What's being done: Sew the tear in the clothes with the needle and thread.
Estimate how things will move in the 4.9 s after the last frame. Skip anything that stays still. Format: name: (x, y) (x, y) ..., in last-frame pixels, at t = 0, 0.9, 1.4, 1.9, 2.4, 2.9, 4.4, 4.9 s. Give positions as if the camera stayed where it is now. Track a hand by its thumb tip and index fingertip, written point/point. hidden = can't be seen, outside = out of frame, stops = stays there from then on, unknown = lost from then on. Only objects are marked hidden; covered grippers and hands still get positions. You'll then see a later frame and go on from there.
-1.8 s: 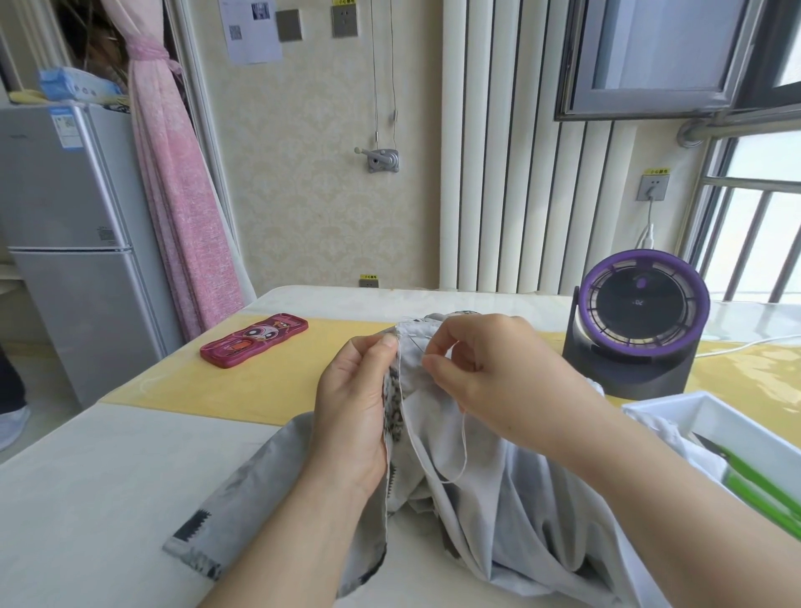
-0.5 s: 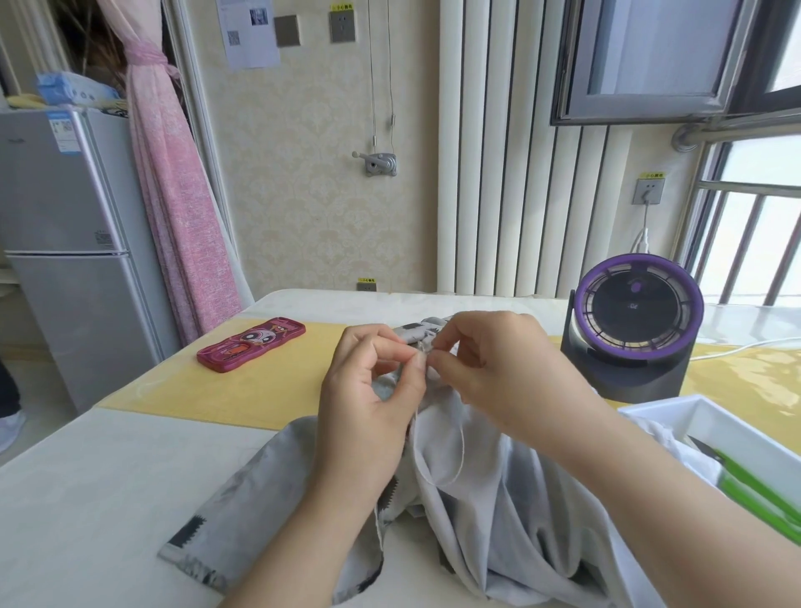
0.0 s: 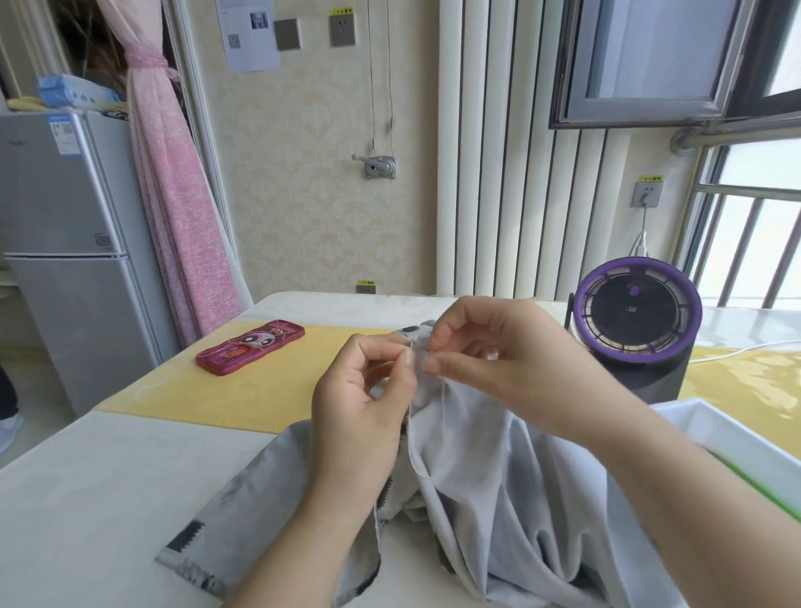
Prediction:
gray patterned garment: (469, 470) (478, 465) (477, 464) (459, 481) (453, 519) (449, 504) (484, 569) (484, 569)
sewing needle with white thread: (419, 352) (433, 353) (488, 302) (477, 308) (493, 372) (502, 417) (541, 478) (549, 503)
left hand: (411, 348)/(410, 357) (437, 355)/(435, 359) (445, 370)/(446, 368) (399, 356)/(401, 367) (444, 506)/(417, 495) (457, 539)/(460, 521) (464, 586)/(472, 560) (488, 573)/(508, 566)
right hand: (417, 367)/(429, 360) (445, 360)/(515, 386) (459, 309)/(460, 338) (462, 313)/(460, 354) (472, 377)/(474, 427) (483, 420)/(492, 476) (530, 492)/(548, 552) (547, 517)/(592, 591)

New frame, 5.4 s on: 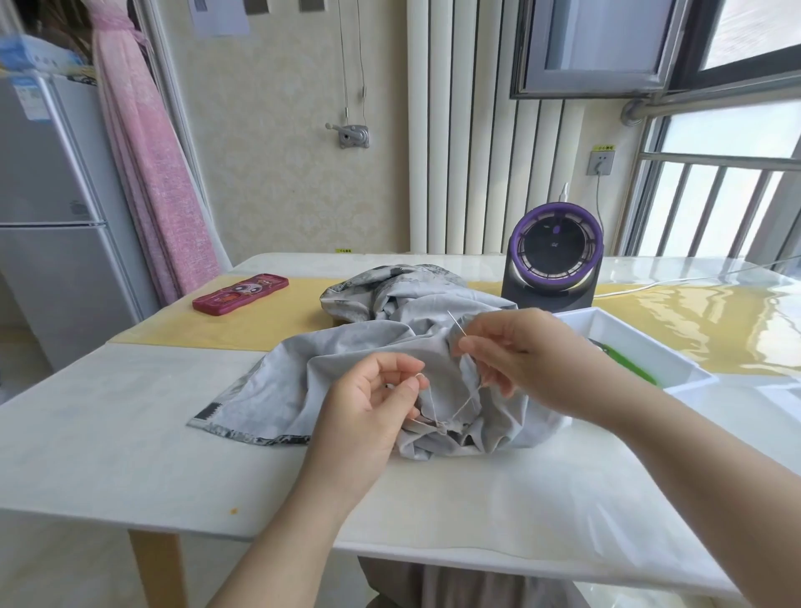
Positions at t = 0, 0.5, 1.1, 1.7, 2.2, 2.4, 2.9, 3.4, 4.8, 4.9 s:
sewing needle with white thread: (457, 325) (432, 379) (415, 360) (416, 377) (417, 360) (413, 338) (412, 362) (403, 338) (416, 271) (415, 268)
left hand: (417, 380)/(426, 369) (408, 364)/(418, 356) (393, 368)/(400, 349) (391, 363)/(388, 341) (406, 364)/(402, 342) (400, 358)/(397, 333) (395, 343)/(393, 319) (400, 345)/(403, 325) (454, 355)/(444, 307) (455, 354)/(445, 307)
right hand: (460, 340)/(464, 366) (457, 369)/(439, 374) (440, 366)/(426, 371) (447, 372)/(433, 380) (425, 366)/(421, 370) (439, 355)/(425, 353) (440, 361)/(432, 369) (423, 345)/(406, 344) (412, 287)/(413, 299) (411, 285)/(412, 294)

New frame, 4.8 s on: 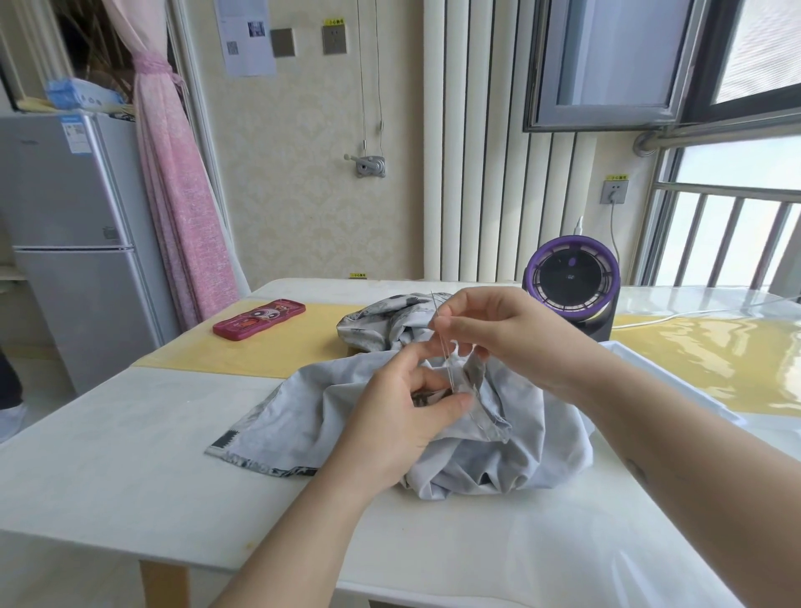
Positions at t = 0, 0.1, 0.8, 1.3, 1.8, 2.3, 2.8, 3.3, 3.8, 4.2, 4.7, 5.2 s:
sewing needle with white thread: (436, 307) (435, 305) (422, 266) (407, 246) (412, 226) (410, 209) (441, 182) (452, 275) (472, 366) (472, 361) (430, 345) (441, 312)
left hand: (473, 392)/(462, 342) (473, 390)/(464, 343) (476, 390)/(467, 351) (482, 396)/(478, 364) (487, 399)/(481, 368) (488, 401)/(486, 377) (486, 402)/(482, 393) (472, 383)/(468, 369) (476, 391)/(472, 378) (476, 393)/(476, 377) (487, 380)/(482, 385) (468, 373)/(468, 362)
right hand: (431, 323)/(432, 335) (430, 321)/(431, 330) (416, 282)/(422, 294) (402, 256)/(414, 273) (410, 238)/(415, 253) (408, 222)/(413, 241) (442, 188)/(443, 202) (448, 274)/(449, 289) (479, 347)/(474, 349) (474, 328)/(461, 332) (451, 337)/(448, 336) (459, 308)/(463, 318)

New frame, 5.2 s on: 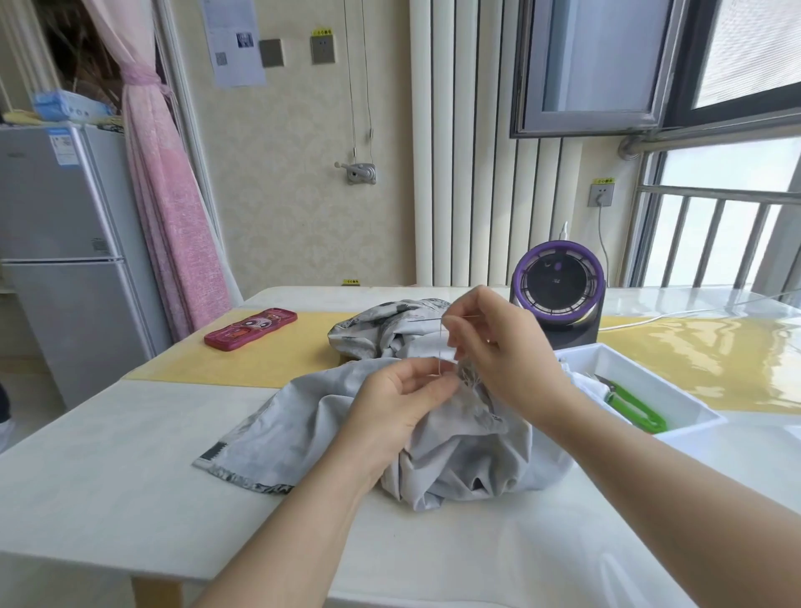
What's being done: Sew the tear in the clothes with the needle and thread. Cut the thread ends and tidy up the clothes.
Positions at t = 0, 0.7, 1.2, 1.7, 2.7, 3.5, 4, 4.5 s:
gray patterned garment: (425, 401) (426, 401) (430, 401) (430, 403) (436, 409) (449, 400) (438, 400) (446, 399)
sewing needle with white thread: (428, 320) (411, 325) (419, 307) (417, 359) (451, 382) (389, 328) (541, 413) (506, 409)
left hand: (455, 379)/(456, 368) (478, 385)/(478, 403) (457, 396)/(456, 391) (430, 353)/(427, 350) (447, 366)/(462, 372) (430, 341)/(437, 340) (533, 395)/(551, 397) (509, 408)/(516, 397)
right hand: (445, 316)/(449, 326) (419, 318)/(425, 329) (427, 299)/(435, 313) (419, 360)/(438, 369) (444, 390)/(456, 392) (542, 411)/(554, 417) (631, 380)/(625, 384) (617, 402)/(609, 389)

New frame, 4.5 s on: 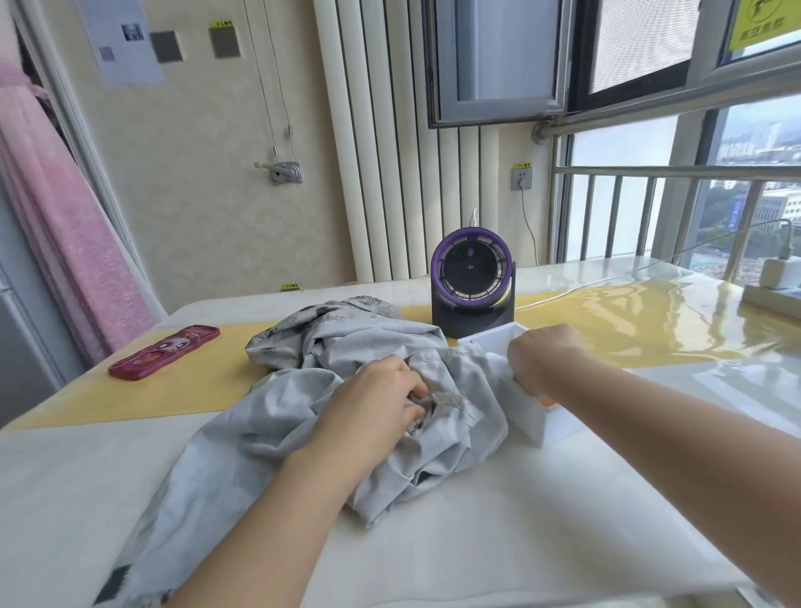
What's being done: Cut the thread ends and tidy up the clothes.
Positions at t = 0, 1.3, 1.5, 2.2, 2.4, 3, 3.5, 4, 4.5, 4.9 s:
gray patterned garment: (357, 401) (353, 410) (351, 412) (342, 410) (341, 412) (338, 412) (337, 411) (337, 409) (377, 405) (377, 405)
sewing needle with white thread: (423, 401) (430, 393) (432, 398) (428, 415) (418, 422) (415, 423) (413, 422) (412, 420) (440, 268) (451, 225)
green thread snips: hidden (464, 361) (471, 365) (497, 370) (486, 443) (473, 453) (461, 446) (465, 438) (538, 373) (540, 378)
left hand: (425, 400)/(432, 387) (435, 393)/(444, 395) (434, 391)/(441, 396) (428, 402)/(438, 412) (429, 396)/(435, 404) (424, 395)/(434, 399) (424, 396)/(435, 397) (421, 390)/(431, 397) (444, 268)/(447, 281) (445, 205)/(459, 215)
right hand: (530, 376)/(524, 365) (439, 403)/(463, 405) (449, 408)/(466, 409) (464, 333)/(460, 382) (448, 390)/(457, 452) (441, 403)/(451, 452) (434, 396)/(440, 444) (436, 388)/(442, 432) (512, 333)/(513, 354) (481, 309)/(448, 299)

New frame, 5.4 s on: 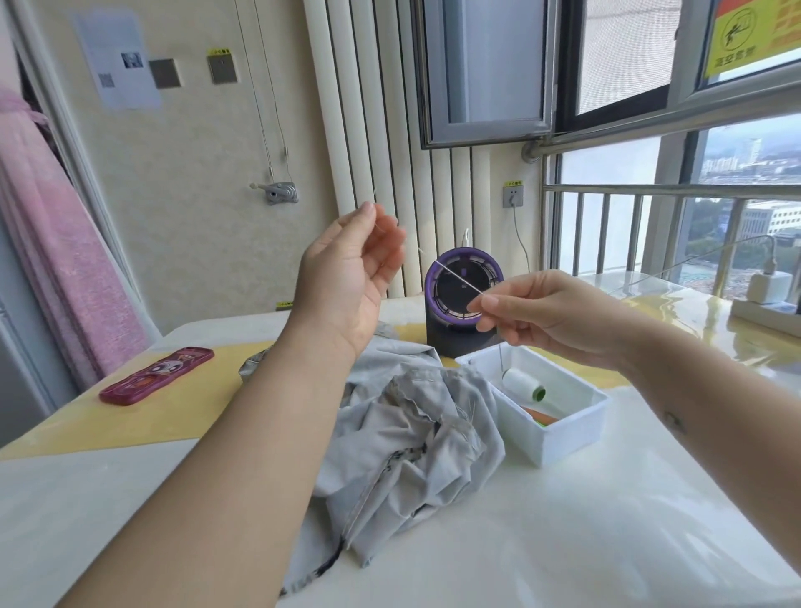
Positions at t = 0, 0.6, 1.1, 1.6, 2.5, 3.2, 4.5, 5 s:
gray patterned garment: (369, 439) (369, 439) (369, 439) (369, 439) (369, 439) (369, 439) (317, 370) (340, 416)
sewing needle with white thread: (499, 351) (563, 322) (546, 340) (543, 324) (527, 343) hidden hidden hidden
spool of white thread: (524, 385) (524, 385) (531, 372) (519, 351) (526, 364) hidden hidden hidden
left hand: (374, 203)/(384, 205) (505, 347)/(516, 348) (529, 380)/(518, 373) (528, 367)/(513, 353) (529, 368)/(521, 348) (477, 383)/(474, 382) (168, 329)/(164, 365) (235, 383)/(258, 360)
right hand: (485, 306)/(469, 316) (565, 275)/(556, 278) (547, 309)/(549, 311) (556, 294)/(567, 297) (531, 342)/(539, 341) (499, 368)/(493, 370) (414, 269)/(421, 256) (389, 357)/(402, 352)

